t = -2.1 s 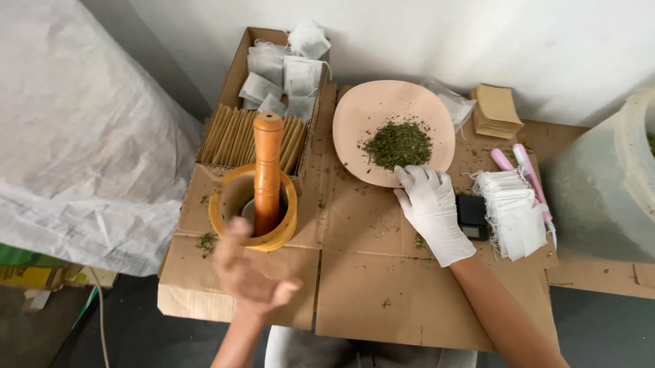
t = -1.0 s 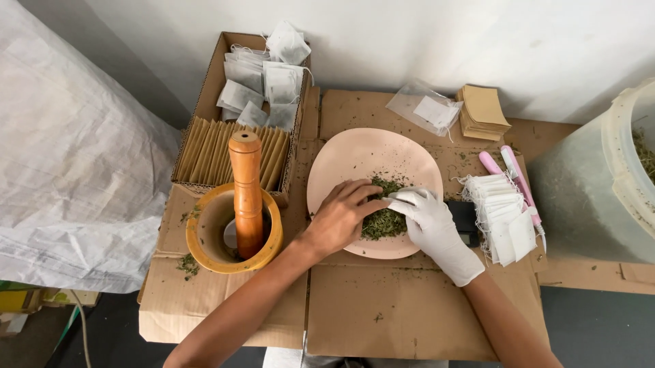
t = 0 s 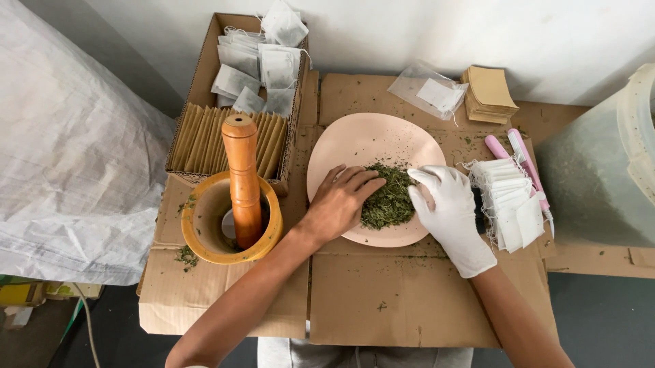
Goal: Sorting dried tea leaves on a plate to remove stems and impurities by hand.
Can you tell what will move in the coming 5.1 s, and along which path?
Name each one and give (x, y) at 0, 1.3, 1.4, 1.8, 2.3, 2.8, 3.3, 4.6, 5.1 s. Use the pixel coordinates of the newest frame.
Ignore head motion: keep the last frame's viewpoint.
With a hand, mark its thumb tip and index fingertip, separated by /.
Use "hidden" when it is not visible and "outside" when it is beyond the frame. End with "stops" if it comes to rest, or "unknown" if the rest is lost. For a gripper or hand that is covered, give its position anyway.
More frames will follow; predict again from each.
thin tea stem: hidden (386, 192) (387, 194) (389, 189) (388, 190) (390, 192) hidden (377, 148) (377, 148)
left hand: (355, 202)/(381, 187) (382, 200)/(382, 194) (384, 200)/(383, 196) (380, 196)/(381, 196) (381, 199)/(381, 196) (384, 200)/(386, 197) (378, 193)/(381, 191) (373, 186)/(374, 179) (381, 199)/(384, 187)
right hand: (411, 189)/(410, 174) (389, 195)/(390, 191) (389, 194)/(391, 190) (396, 190)/(398, 183) (393, 190)/(392, 184) (393, 193)/(393, 188) (389, 191)/(395, 178) (385, 208)/(403, 187) (395, 191)/(403, 181)

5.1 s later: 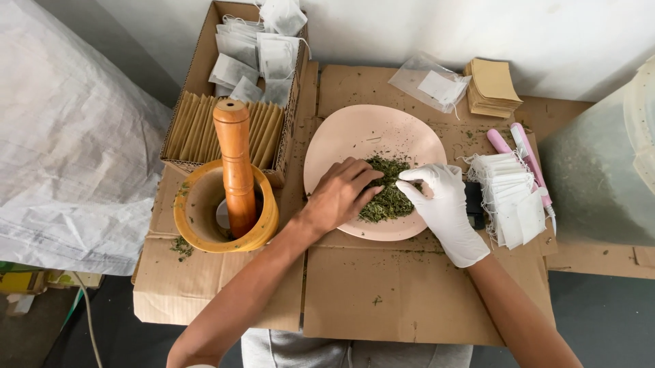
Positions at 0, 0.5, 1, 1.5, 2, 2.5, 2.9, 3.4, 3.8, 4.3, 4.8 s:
left hand: (377, 191)/(380, 178) (379, 188)/(385, 180) (377, 187)/(382, 180) (378, 187)/(379, 185) (378, 186)/(380, 187) (384, 191)/(389, 179) (378, 185)/(380, 184) (371, 128)/(370, 130) (358, 142)/(370, 138) (350, 145)/(368, 133) (374, 194)/(377, 174)
right hand: (393, 183)/(400, 174) (394, 179)/(405, 165) (391, 185)/(396, 179) (393, 177)/(400, 166) (390, 189)/(389, 175) (391, 183)/(393, 180) (392, 184)/(394, 174) (406, 173)/(406, 166) (405, 173)/(407, 163) (406, 174)/(407, 163) (390, 188)/(392, 177)

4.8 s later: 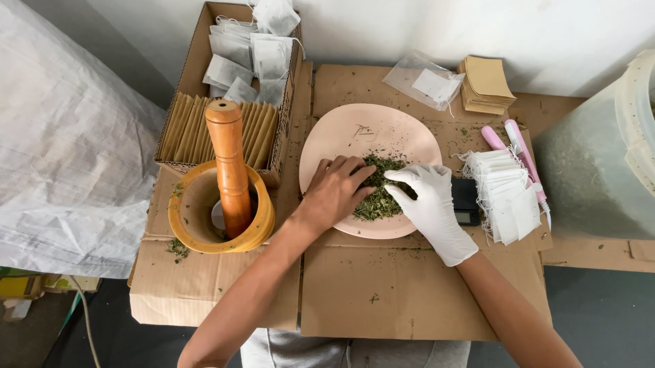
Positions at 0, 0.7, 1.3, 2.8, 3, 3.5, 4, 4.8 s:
left hand: (369, 193)/(372, 173) (360, 188)/(372, 183) (371, 202)/(372, 194) (360, 128)/(358, 125) (362, 137)/(363, 134) (366, 196)/(371, 175) (353, 180)/(374, 165) (366, 195)/(369, 191)
right hand: (385, 187)/(387, 175) (385, 194)/(382, 187) (388, 184)/(389, 185) (405, 171)/(401, 169) (399, 175)/(399, 168) (389, 186)/(388, 177) (374, 202)/(370, 188) (385, 187)/(387, 186)

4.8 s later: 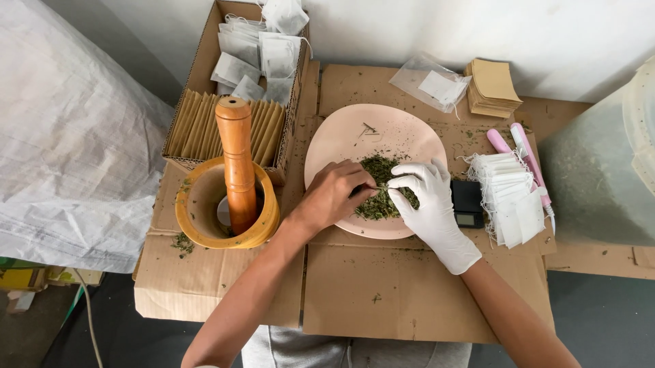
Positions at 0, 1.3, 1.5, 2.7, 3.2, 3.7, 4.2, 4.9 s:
left hand: (371, 194)/(374, 191) (359, 146)/(358, 149) (364, 126)/(364, 128) (371, 202)/(378, 184) (371, 196)/(380, 186) (371, 195)/(373, 193) (368, 189)/(368, 187) (377, 194)/(378, 191)
right hand: (390, 187)/(392, 185) (394, 180)/(398, 163) (396, 180)/(397, 164) (378, 201)/(385, 190) (386, 187)/(389, 187) (385, 187)/(387, 185) (390, 182)/(393, 182) (382, 189)/(389, 191)

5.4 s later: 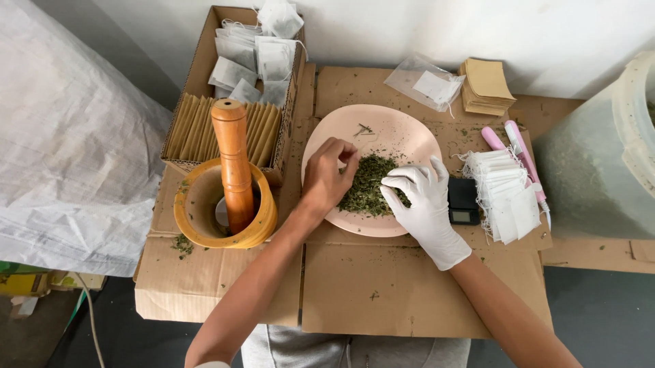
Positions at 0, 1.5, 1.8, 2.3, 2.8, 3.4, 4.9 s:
pile of dried tea leaves: (369, 186) (369, 186) (369, 186) (378, 184) (381, 184) stops
left hand: (357, 157)/(356, 156) (349, 139)/(364, 132) (349, 138)/(361, 128) (367, 180)/(372, 172) (376, 192)/(379, 184) (375, 195)/(380, 175) (382, 211)/(378, 178)
right hand: (381, 183)/(385, 182) (380, 185)/(386, 184) (381, 184)/(388, 176) (387, 183)/(388, 173) (388, 178)/(389, 168) (382, 183)/(382, 183) (390, 178)/(400, 160)

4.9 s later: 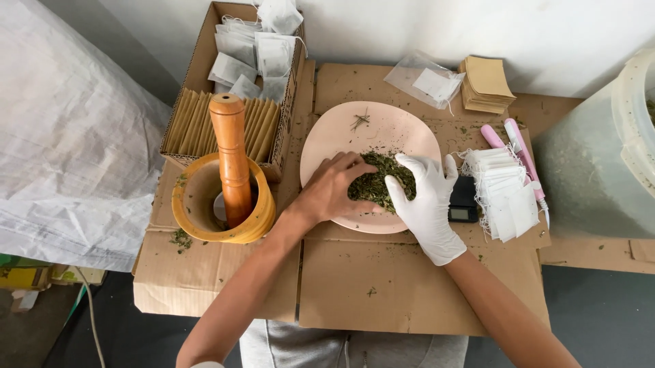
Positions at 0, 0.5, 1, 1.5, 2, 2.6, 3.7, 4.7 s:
left hand: (379, 207)/(375, 174) (358, 183)/(371, 173) (357, 190)/(359, 173) (351, 191)/(355, 181) (352, 187)/(357, 177) (354, 181)/(360, 175) (345, 194)/(349, 184) (348, 186)/(364, 182)
right hand: (387, 174)/(397, 156) (389, 175)/(392, 157) (391, 175)/(389, 168) (385, 182)/(382, 175) (375, 189)/(378, 167) (372, 189)/(376, 170) (390, 176)/(384, 176) (401, 171)/(399, 167)

